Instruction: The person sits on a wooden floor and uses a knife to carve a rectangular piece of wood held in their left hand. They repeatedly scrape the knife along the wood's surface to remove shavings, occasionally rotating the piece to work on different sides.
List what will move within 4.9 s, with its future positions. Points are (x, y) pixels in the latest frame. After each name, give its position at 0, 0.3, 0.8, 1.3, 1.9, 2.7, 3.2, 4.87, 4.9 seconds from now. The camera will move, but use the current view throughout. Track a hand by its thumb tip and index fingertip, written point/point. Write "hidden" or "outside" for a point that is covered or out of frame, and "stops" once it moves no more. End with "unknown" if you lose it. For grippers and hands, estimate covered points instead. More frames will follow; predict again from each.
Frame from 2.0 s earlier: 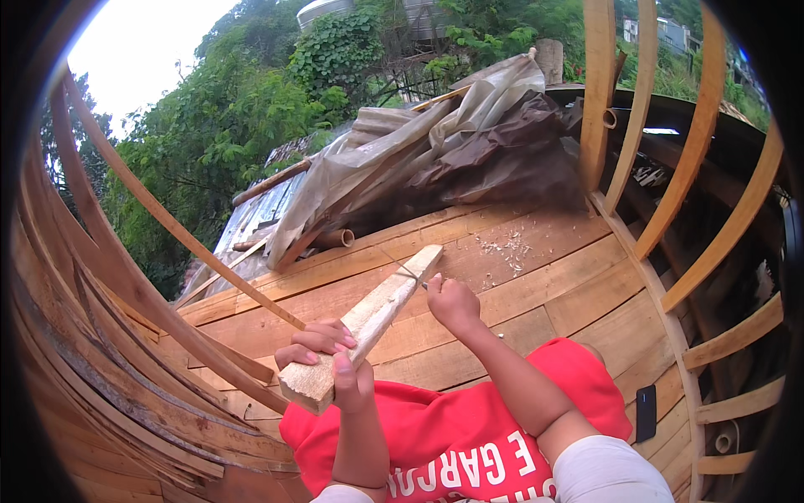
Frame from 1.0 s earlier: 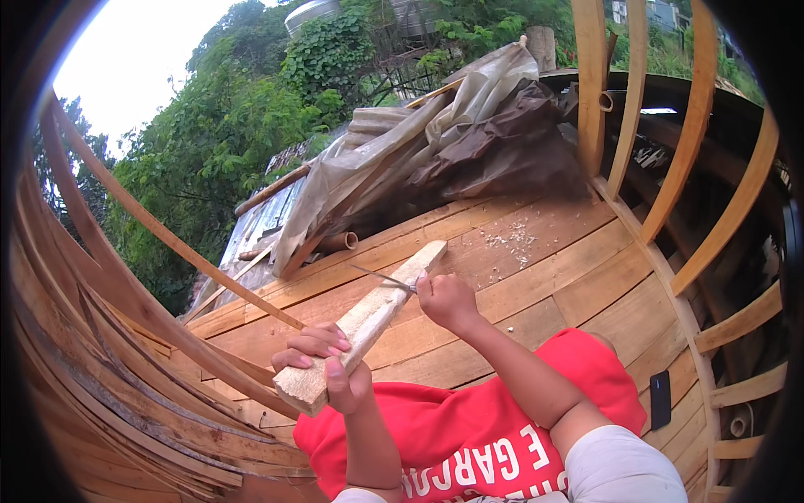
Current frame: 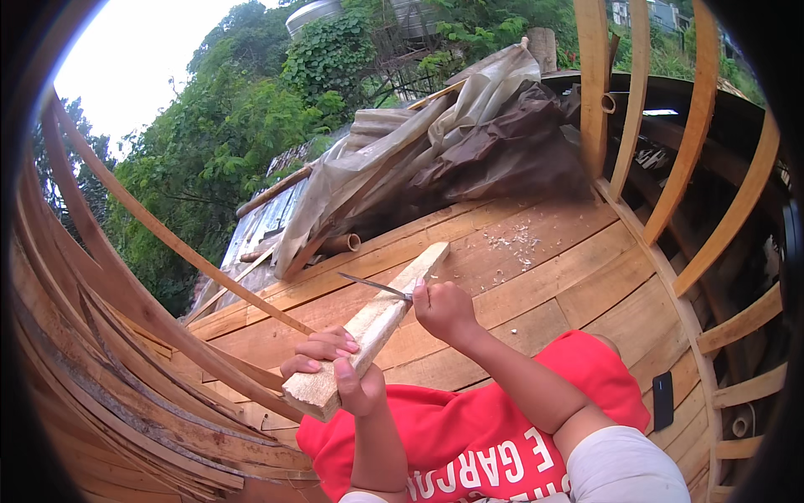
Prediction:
pale rectangular piece of wood: (373, 322) (378, 318) (382, 312) (380, 308) (369, 304) (371, 306) (367, 312) (376, 309) (376, 308)
small carving knife: (398, 294) (405, 292) (420, 282) (400, 291) (394, 298) (418, 280) (416, 285) (434, 269) (425, 274)
left hand: (343, 357)/(314, 361) (345, 355)/(315, 360) (342, 346)/(313, 348) (361, 338)/(332, 344) (342, 339)/(315, 341) (297, 348)/(284, 342) (306, 343)/(290, 339) stops
right hand: (425, 278)/(432, 302) (431, 279)/(437, 304) (435, 277)/(440, 300) (427, 276)/(435, 298) (420, 280)/(426, 303) (432, 276)/(439, 300) (447, 274)/(452, 296) (454, 266)/(459, 286) (448, 267)/(454, 287)

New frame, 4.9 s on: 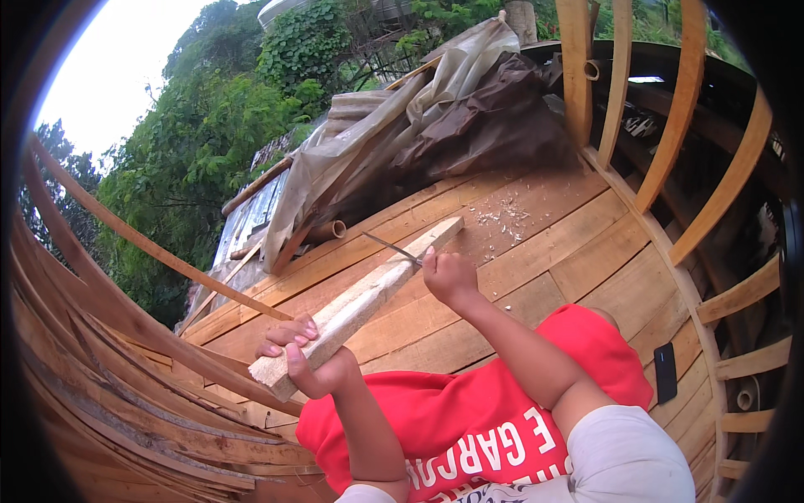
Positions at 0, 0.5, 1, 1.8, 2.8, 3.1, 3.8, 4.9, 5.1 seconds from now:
pale rectangular piece of wood: (358, 301) (368, 295) (349, 301) (360, 293) (353, 294) (350, 295) (365, 292) (347, 310) (341, 312)
small carving knife: (411, 258) (449, 234) (404, 267) (459, 240) (425, 246) (402, 262) (440, 240) (448, 239) (425, 257)
left hand: (292, 345)/(278, 344) (296, 343)/(282, 342) (283, 346)/(272, 342) (284, 342)/(275, 340) (272, 341)/(266, 337) (271, 337)/(266, 338) (288, 340)/(277, 339) (329, 351)/(301, 341) (328, 343)/(300, 339)
right hand: (434, 249)/(443, 268) (460, 236)/(464, 257) (431, 249)/(439, 271) (465, 236)/(468, 259) (440, 243)/(445, 266) (429, 248)/(437, 270) (446, 235)/(451, 259) (458, 243)/(465, 263) (444, 262)/(454, 277)

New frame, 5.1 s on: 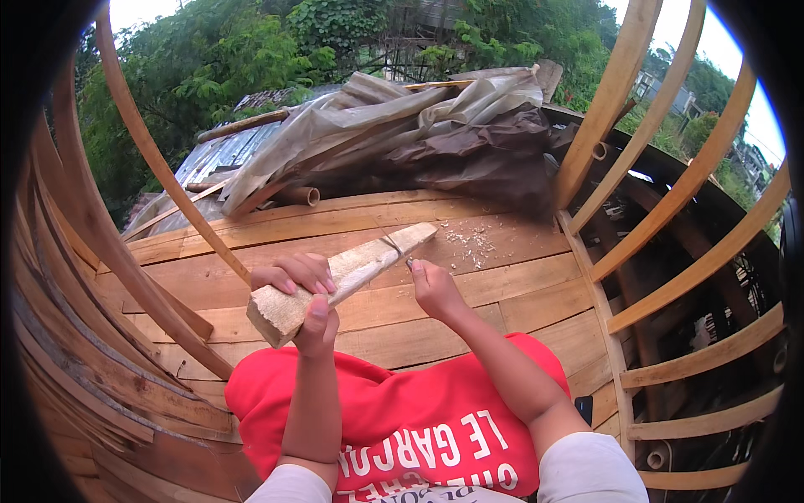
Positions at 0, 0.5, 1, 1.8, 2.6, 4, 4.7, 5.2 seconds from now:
pale rectangular piece of wood: (349, 270) (361, 261) (360, 261) (367, 256) (356, 259) (358, 259) (363, 261) (371, 260)
small carving knife: (400, 251) (415, 241) (383, 248) (417, 235) (379, 246) (382, 240) (382, 246) (398, 237)
left hand: (326, 298)/(290, 286) (307, 298)/(277, 289) (295, 303)/(273, 291) (279, 289)/(267, 281) (272, 289)/(259, 282) (270, 294)/(256, 282) (280, 299)/(263, 285) (292, 303)/(272, 288)
right hand: (418, 261)/(419, 279) (416, 251)/(417, 265) (402, 256)/(405, 271) (413, 248)/(416, 265) (404, 251)/(407, 265) (407, 248)/(409, 261) (415, 246)/(408, 266) (421, 244)/(413, 264)

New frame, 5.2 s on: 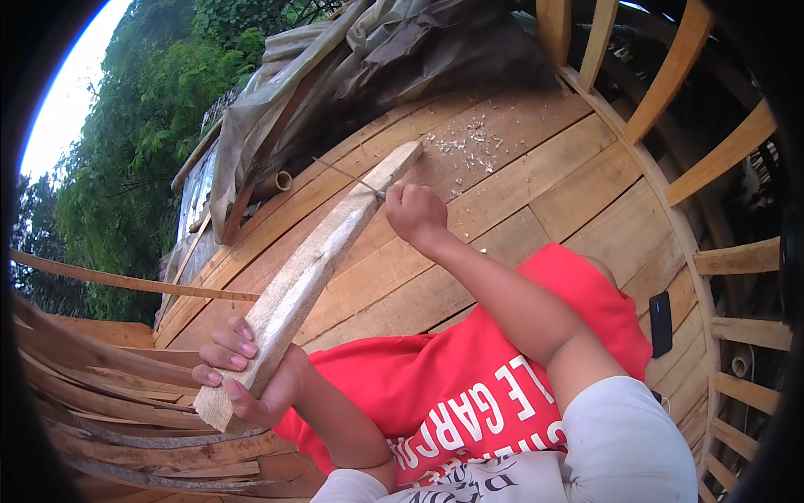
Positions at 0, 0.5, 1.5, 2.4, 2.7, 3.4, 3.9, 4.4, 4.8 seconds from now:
pale rectangular piece of wood: (303, 274) (301, 271) (294, 278) (290, 277) (285, 280) (288, 285) (294, 287) (294, 281) (281, 293)
small carving knife: (369, 189) (402, 180) (366, 200) (353, 199) (336, 213) (327, 223) (344, 210) (378, 188) (347, 220)
left hand: (230, 385)/(215, 372) (222, 380)/(210, 367) (228, 377)/(215, 368) (221, 374)/(211, 366) (208, 359)/(214, 361) (216, 356)/(219, 361) (239, 365)/(223, 367) (248, 369)/(226, 361) (264, 362)/(237, 358)
right hand: (398, 184)/(403, 207) (414, 176)/(417, 201) (401, 183)/(408, 203) (381, 195)/(390, 220) (364, 209)/(376, 234) (369, 203)/(380, 227) (383, 194)/(393, 216) (395, 190)/(405, 211) (376, 209)/(389, 233)

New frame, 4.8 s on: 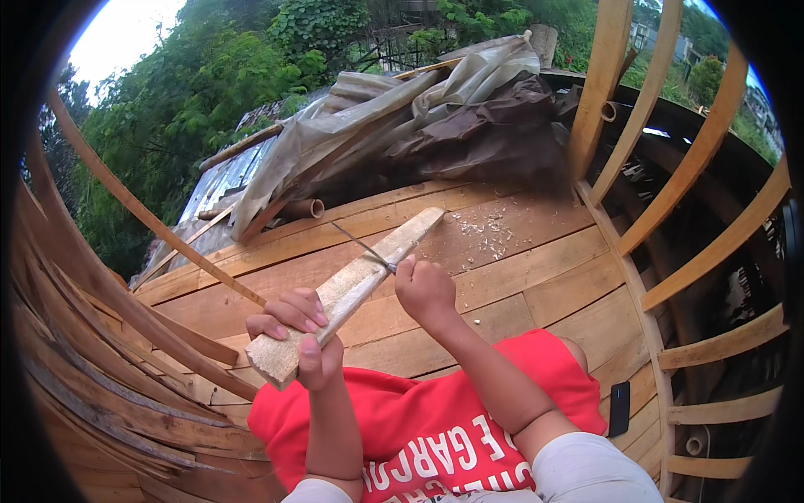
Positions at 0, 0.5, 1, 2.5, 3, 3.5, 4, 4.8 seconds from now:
pale rectangular piece of wood: (348, 287) (344, 293) (340, 286) (403, 310) (402, 266) (415, 275) (390, 279) (409, 258)
small carving knife: (381, 259) (401, 261) (451, 223) (433, 237) (463, 220) (434, 226) (424, 247) (419, 274)
left hand: (311, 338)/(280, 329) (316, 329)/(287, 326) (326, 308)/(291, 314) (422, 365)/(368, 358) (342, 311)/(367, 294) (385, 319)/(401, 324) (358, 316)/(375, 330) (373, 292)/(399, 304)
right hand: (410, 258)/(410, 281) (419, 260)/(419, 283) (466, 231)/(459, 255) (403, 244)/(407, 265) (428, 229)/(445, 250) (420, 244)/(429, 257) (438, 262)/(438, 273) (431, 278)/(440, 288)

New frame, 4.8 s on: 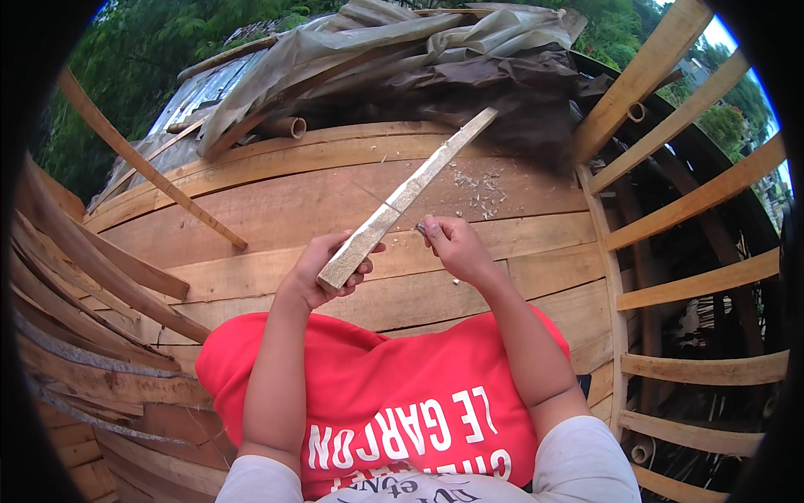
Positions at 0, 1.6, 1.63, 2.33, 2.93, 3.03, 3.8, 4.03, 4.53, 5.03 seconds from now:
pale rectangular piece of wood: (402, 200) (408, 220) (407, 219) (401, 220) (400, 219) (411, 217) (408, 218) (407, 220) (405, 217) (402, 216)
small carving knife: (408, 220) (420, 211) (405, 220) (397, 231) (383, 237) (422, 205) (415, 207) (426, 205) (398, 217) (382, 236)
left hand: (354, 233)/(381, 250) (357, 257)/(366, 284) (356, 256)/(364, 283) (341, 252)/(347, 280) (342, 247)/(345, 276) (357, 249)/(361, 282) (357, 253)/(372, 275) (360, 257)/(376, 277) (352, 250)/(357, 280) (350, 246)/(342, 284)
right hand: (422, 227)/(428, 239) (437, 216)/(444, 235) (428, 221)/(437, 240) (428, 221)/(435, 240) (419, 221)/(427, 239) (450, 197)/(455, 216) (435, 214)/(440, 233) (454, 204)/(457, 222) (429, 215)/(434, 233) (411, 226)/(419, 245)

